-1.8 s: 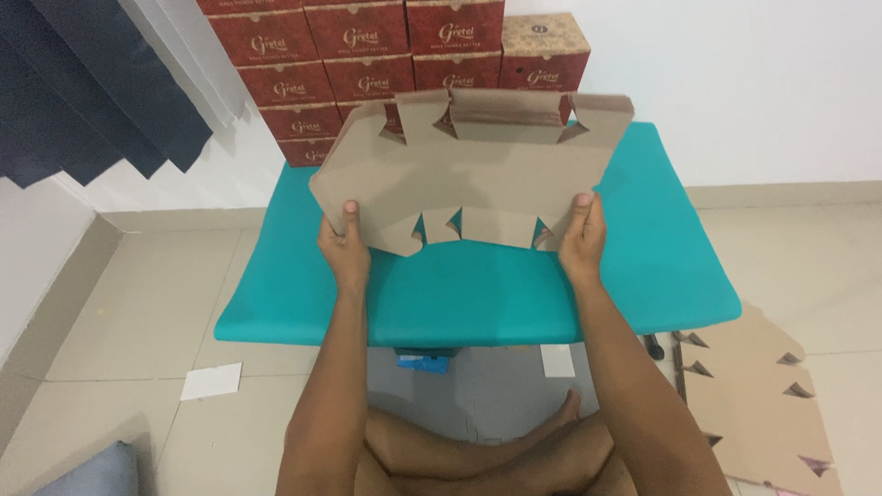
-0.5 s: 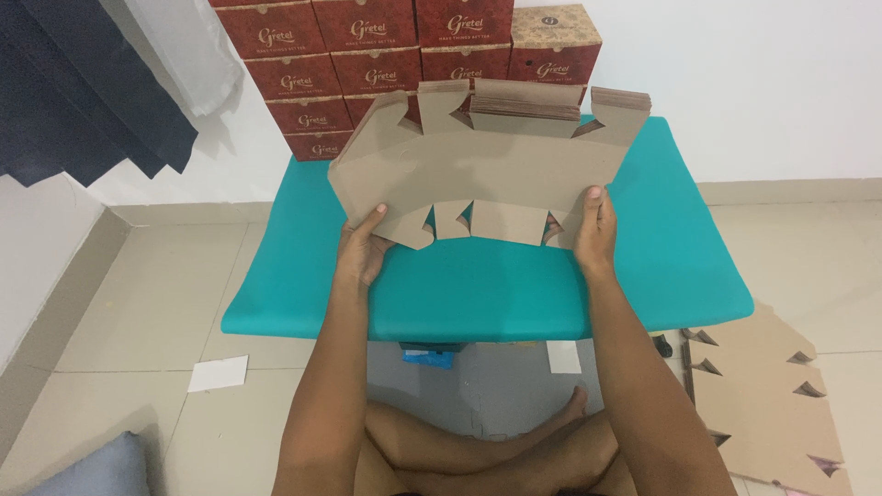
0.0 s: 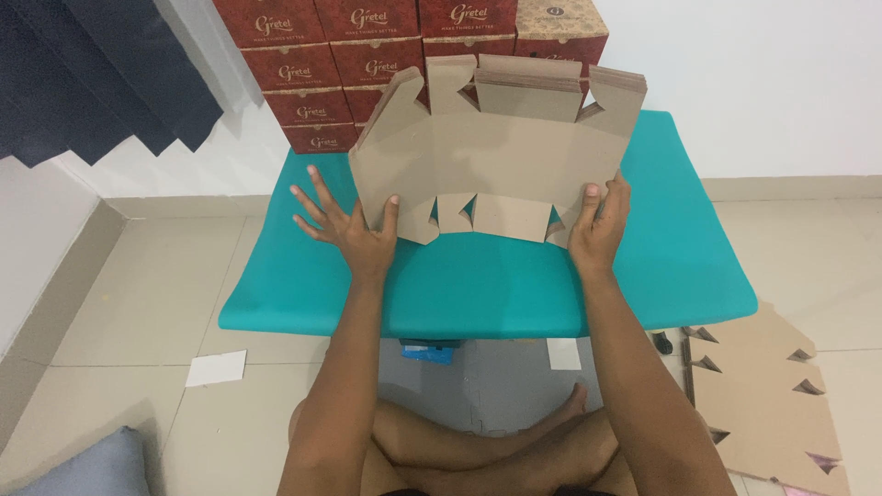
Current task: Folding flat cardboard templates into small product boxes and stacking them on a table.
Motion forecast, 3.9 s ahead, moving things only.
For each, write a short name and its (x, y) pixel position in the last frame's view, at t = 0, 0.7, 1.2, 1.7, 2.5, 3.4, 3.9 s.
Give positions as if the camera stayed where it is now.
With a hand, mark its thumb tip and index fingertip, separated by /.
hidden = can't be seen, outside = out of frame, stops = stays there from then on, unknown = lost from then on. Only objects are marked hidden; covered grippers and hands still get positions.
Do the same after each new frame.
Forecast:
stack of flat cardboard templates: (493, 154) (492, 154) (485, 167) (469, 208) (469, 201) (473, 234) (473, 242)
foldable red and tan Gretel box: (493, 157) (492, 157) (488, 167) (478, 207) (480, 201) (485, 233) (484, 234)
left hand: (393, 189)/(370, 197) (385, 194)/(358, 193) (378, 209)/(342, 199) (396, 210)/(380, 183) (466, 269)/(457, 243) (462, 284)/(462, 269) (467, 307)/(469, 277)
right hand: (593, 187)/(600, 182) (595, 190)/(605, 181) (598, 183)/(613, 174) (561, 196)/(574, 171) (487, 270)/(485, 243) (497, 307)/(492, 282) (496, 306)/(491, 284)

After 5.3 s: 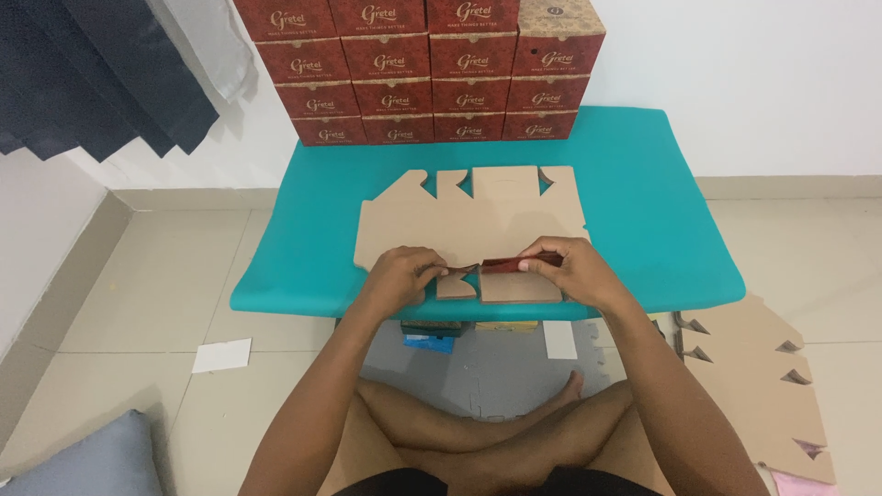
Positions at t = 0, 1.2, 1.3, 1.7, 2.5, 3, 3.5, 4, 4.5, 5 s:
foldable red and tan Gretel box: (488, 231) (493, 223) (494, 223) (495, 221) (505, 224) (500, 224) (503, 225) (505, 224) (503, 228) (511, 219)
left hand: (441, 271)/(441, 271) (459, 249)/(456, 248) (471, 245)/(469, 241) (490, 244)/(488, 240) (498, 245)/(498, 241) (499, 247)/(498, 243) (502, 250)/(501, 246) (477, 255)/(465, 234) (483, 273)/(462, 243) (490, 226)/(476, 193)
right hand: (527, 266)/(522, 264) (524, 240)/(514, 236) (522, 242)/(513, 235) (527, 235)/(513, 245) (600, 295)/(583, 266) (544, 245)/(533, 240) (531, 246)/(521, 239) (533, 249)/(522, 237) (535, 258)/(524, 254) (548, 182)/(570, 168)

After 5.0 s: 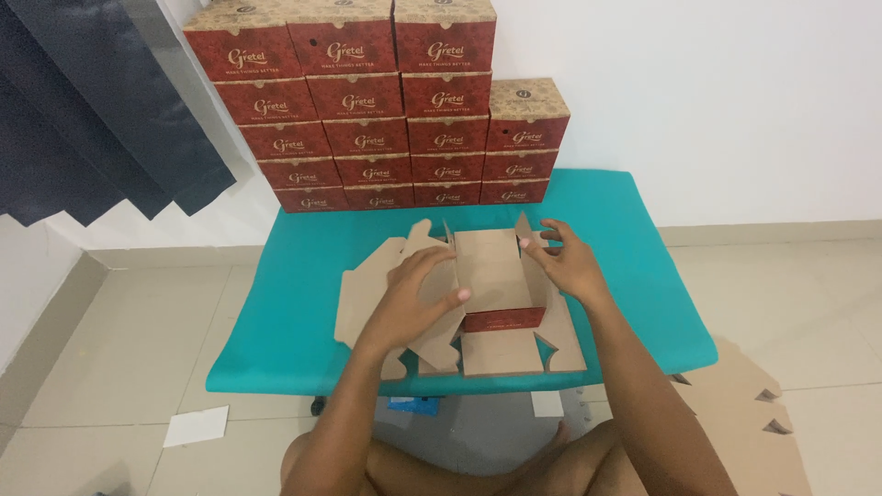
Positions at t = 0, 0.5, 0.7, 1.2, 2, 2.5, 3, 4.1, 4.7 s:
foldable red and tan Gretel box: (491, 278) (497, 290) (502, 292) (503, 299) (500, 309) stops
left hand: (469, 291)/(455, 256) (466, 246)/(475, 232) (483, 255)/(490, 255) (480, 259)/(486, 258) (453, 266)/(448, 265) (455, 264)/(466, 256) (456, 261)/(461, 253) (472, 272)/(479, 269) (467, 269)/(481, 267)
right hand: (525, 242)/(545, 226) (542, 252)/(533, 227) (538, 246)/(532, 227) (542, 251)/(525, 246) (517, 262)/(510, 264) (519, 266)/(513, 267) (521, 267)/(517, 266) (513, 269)/(509, 270) (504, 270)/(501, 269)

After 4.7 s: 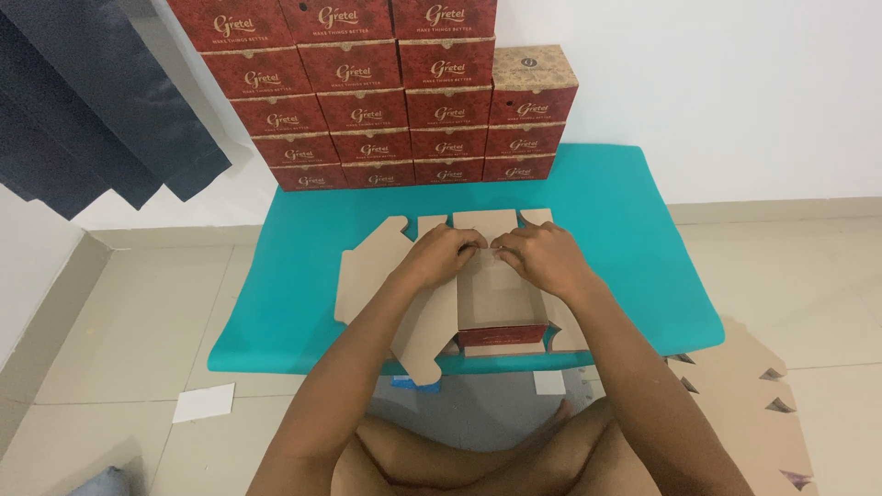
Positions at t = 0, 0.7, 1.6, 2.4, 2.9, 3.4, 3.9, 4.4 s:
foldable red and tan Gretel box: (495, 295) (477, 249) (467, 266) (471, 268) (472, 267) (469, 269) (465, 267) (539, 173)
left hand: (467, 251)/(482, 249) (428, 216)/(417, 202) (404, 244)/(408, 237) (430, 292)/(423, 250) (439, 285)/(440, 259) (429, 279)/(428, 252) (433, 276)/(421, 254) (509, 222)/(483, 162)
right hand: (506, 253)/(502, 251) (515, 252)/(525, 237) (534, 247)/(536, 236) (527, 284)/(520, 252) (513, 286)/(509, 258) (513, 288)/(500, 271) (495, 305)/(491, 270) (575, 207)/(600, 174)

